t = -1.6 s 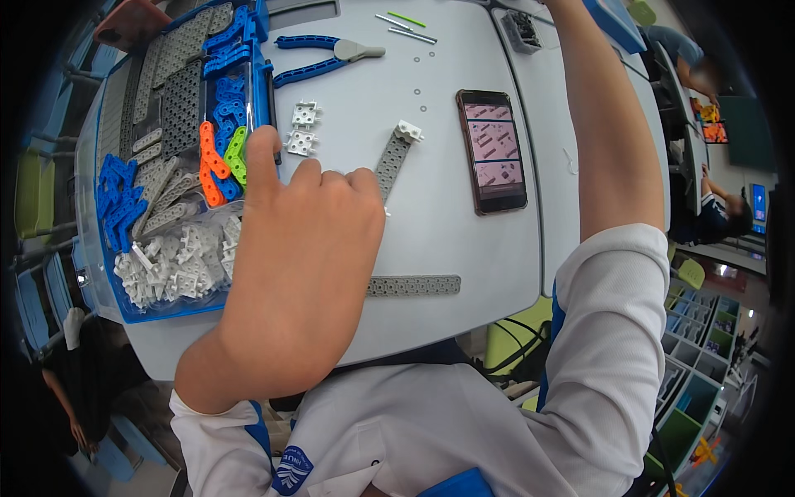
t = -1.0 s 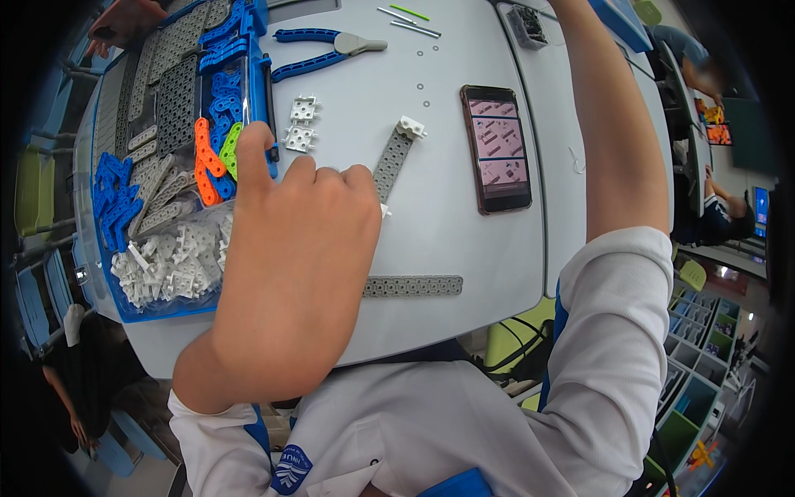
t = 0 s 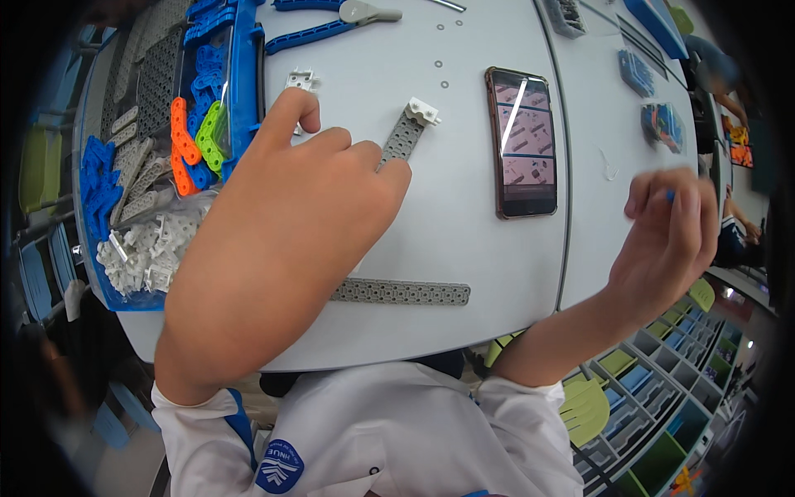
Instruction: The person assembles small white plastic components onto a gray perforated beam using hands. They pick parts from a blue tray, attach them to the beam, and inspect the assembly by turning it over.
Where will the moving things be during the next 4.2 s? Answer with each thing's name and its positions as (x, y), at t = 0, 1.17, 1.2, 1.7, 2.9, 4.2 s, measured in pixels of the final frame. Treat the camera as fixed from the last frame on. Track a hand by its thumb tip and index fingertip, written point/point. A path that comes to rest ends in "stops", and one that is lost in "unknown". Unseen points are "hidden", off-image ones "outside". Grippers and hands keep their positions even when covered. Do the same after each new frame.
gray perforated beam with white connectors: (400, 143) (370, 187) (370, 187) (370, 179) (368, 181) (377, 173)
small blue pin: (670, 195) (383, 258) (383, 258) (381, 252) (399, 255) (396, 253)
left hand: (348, 207)/(360, 194) (359, 278)/(365, 236) (360, 277)/(365, 235) (356, 273)/(366, 230) (345, 277)/(367, 236) (367, 276)/(374, 231)
right hand: (680, 187)/(658, 189) (398, 265)/(397, 251) (398, 263)/(398, 250) (393, 257)/(396, 246) (406, 261)/(406, 245) outside

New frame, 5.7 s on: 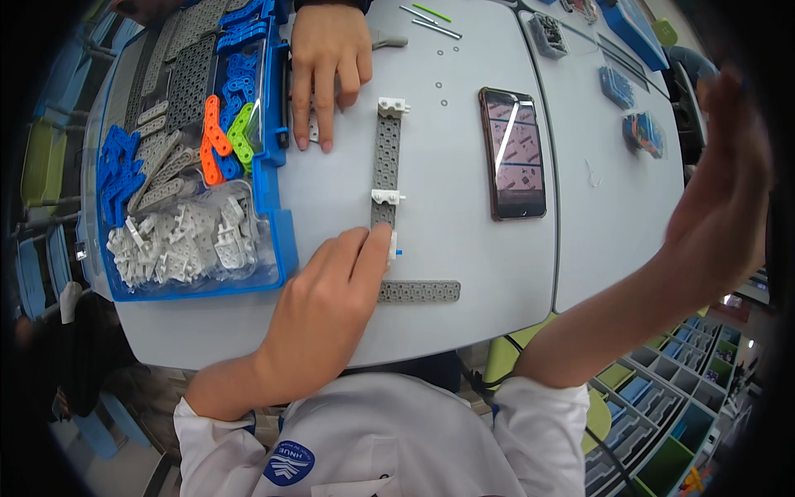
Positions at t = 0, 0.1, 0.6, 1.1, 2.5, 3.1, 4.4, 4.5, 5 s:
plain gray perforated beam: (407, 292) (407, 292) (407, 292) (407, 292) (407, 292) (407, 292) (400, 298) (419, 293) (457, 269)
small blue pin: (399, 252) (399, 252) (387, 239) (387, 240) (385, 247) (385, 248) (382, 248) (379, 247) (369, 243)
small blue pin: hidden (662, 181) (410, 230) (393, 225) (386, 232) (389, 231) (383, 234) (381, 234) (373, 230)
left hand: (373, 272)/(383, 233) (375, 268)/(382, 227) (361, 260)/(374, 214) (354, 252)/(379, 210) (341, 263)/(376, 219) (336, 266)/(370, 220) (364, 269)/(374, 210) (369, 266)/(369, 210) (355, 252)/(360, 206)
right hand: (738, 153)/(736, 100) (657, 200)/(672, 161) (416, 240)/(418, 224) (405, 231)/(406, 220) (401, 237)/(399, 226) (403, 239)/(404, 228) (413, 315)/(417, 284) (430, 311)/(437, 282) (454, 294)/(473, 267)

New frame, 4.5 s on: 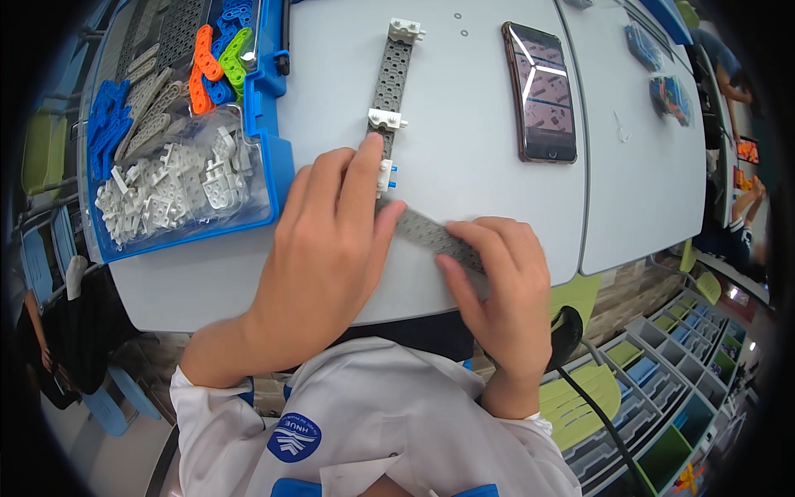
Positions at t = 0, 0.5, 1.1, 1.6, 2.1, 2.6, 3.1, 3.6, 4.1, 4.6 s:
gray perforated beam with white connectors: (388, 103) (389, 99) (391, 95) (391, 96) (386, 101) (403, 92) (415, 86) (409, 99) (410, 101) (432, 98)
plain gray perforated beam: (437, 237) (480, 211) (464, 154) (431, 112) (416, 113) (418, 104) (428, 97) (426, 113) (430, 116) (444, 133)
small blue pin: (391, 184) (380, 179) (381, 178) (384, 180) (373, 178) (361, 176) (354, 173) (347, 171) (340, 168) (363, 181)
left hand: (380, 207)/(380, 140) (363, 190)/(370, 136) (370, 194)/(372, 137) (381, 211)/(380, 140) (374, 204)/(377, 142) (371, 190)/(373, 129) (373, 182)/(373, 123) (337, 176)/(370, 125) (338, 178)/(350, 104) (372, 191)/(367, 108)
right hand: (447, 262)/(456, 227) (475, 244)/(497, 214) (450, 182)/(475, 141) (418, 127)/(451, 84) (395, 140)/(436, 82) (402, 123)/(453, 67) (422, 114)/(485, 54) (422, 116)/(490, 74) (424, 120)/(502, 73) (463, 113)/(519, 75)

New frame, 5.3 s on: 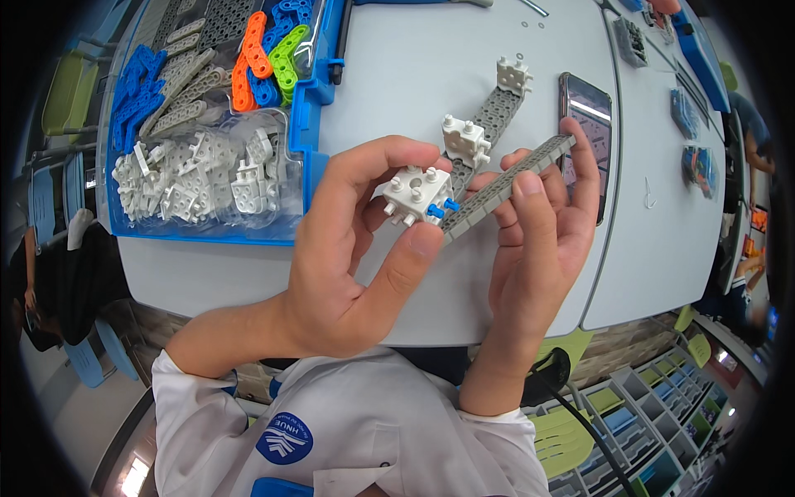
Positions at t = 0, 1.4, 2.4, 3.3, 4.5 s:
gray perforated beam with white connectors: (475, 139) (503, 153) (511, 160) (515, 180) (508, 201)
plain gray perforated beam: (507, 186) (540, 198) (547, 194) (532, 231) (506, 233)
small blue pin: (436, 212) (459, 266) hidden hidden (385, 240)
left hand: (430, 245)/(417, 137) (451, 285)/(474, 199) (431, 252)/(468, 217) (371, 268)/(444, 226) (413, 257)/(417, 153)
right hand: (527, 171)/(570, 125) (578, 189)/(606, 128) (565, 202)/(617, 143) (616, 230)/(637, 165) (605, 235)/(599, 153)

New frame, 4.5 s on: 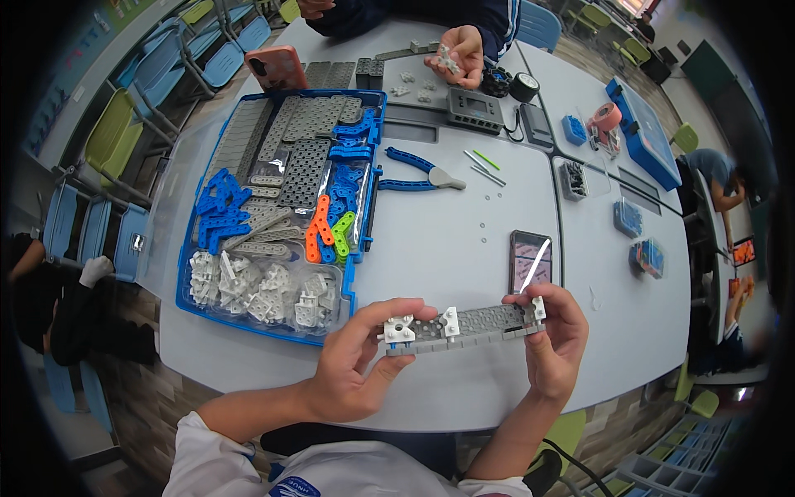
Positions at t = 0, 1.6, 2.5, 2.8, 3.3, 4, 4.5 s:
gray perforated beam with white connectors: (465, 323) (462, 313) (463, 319) (462, 313) (460, 309) stops
plain gray perforated beam: (466, 342) (464, 328) (465, 333) (464, 327) (463, 321) stops
white plastic connector: hidden (483, 56) (507, 82) (520, 84) (536, 135) (526, 156) (523, 157)
left hand: (411, 358)/(414, 299) (417, 345)/(434, 307) stops
right hand: (531, 334)/(530, 284) (489, 59)/(494, 84) (521, 79)/(505, 85) (532, 90)/(515, 87) (558, 148)/(539, 139) (539, 159)/(522, 147) (527, 167)/(518, 134)

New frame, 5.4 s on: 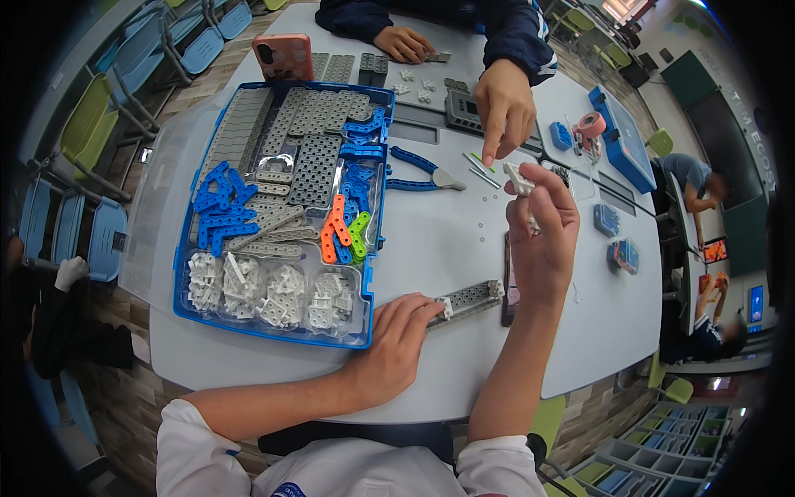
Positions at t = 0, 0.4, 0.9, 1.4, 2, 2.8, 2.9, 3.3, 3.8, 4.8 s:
white plastic connector: (518, 180) (527, 185) (519, 175) (473, 206) (281, 263) (335, 268) (342, 288) (335, 274) (352, 260) (264, 278)
white plastic connector: (532, 224) (538, 228) hidden hidden (349, 258) (403, 251) (409, 272) (400, 269) (423, 265) (320, 287)
left hand: (412, 340)/(440, 304) (413, 339)/(441, 303) (412, 339)/(440, 303) (418, 338)/(444, 300) (430, 351)/(447, 325) (431, 340)/(441, 302) (424, 335)/(437, 296) (432, 350)/(446, 309) (437, 342)/(443, 308) (442, 357)/(456, 324)
right hand: (533, 182)/(524, 160) (539, 176)/(528, 176) (529, 179)/(526, 171) (478, 197)/(494, 170) (303, 262)/(304, 249) (356, 254)/(358, 238) (364, 278)/(364, 263) (361, 280)/(361, 266) (382, 261)/(380, 246) (302, 289)/(278, 271)

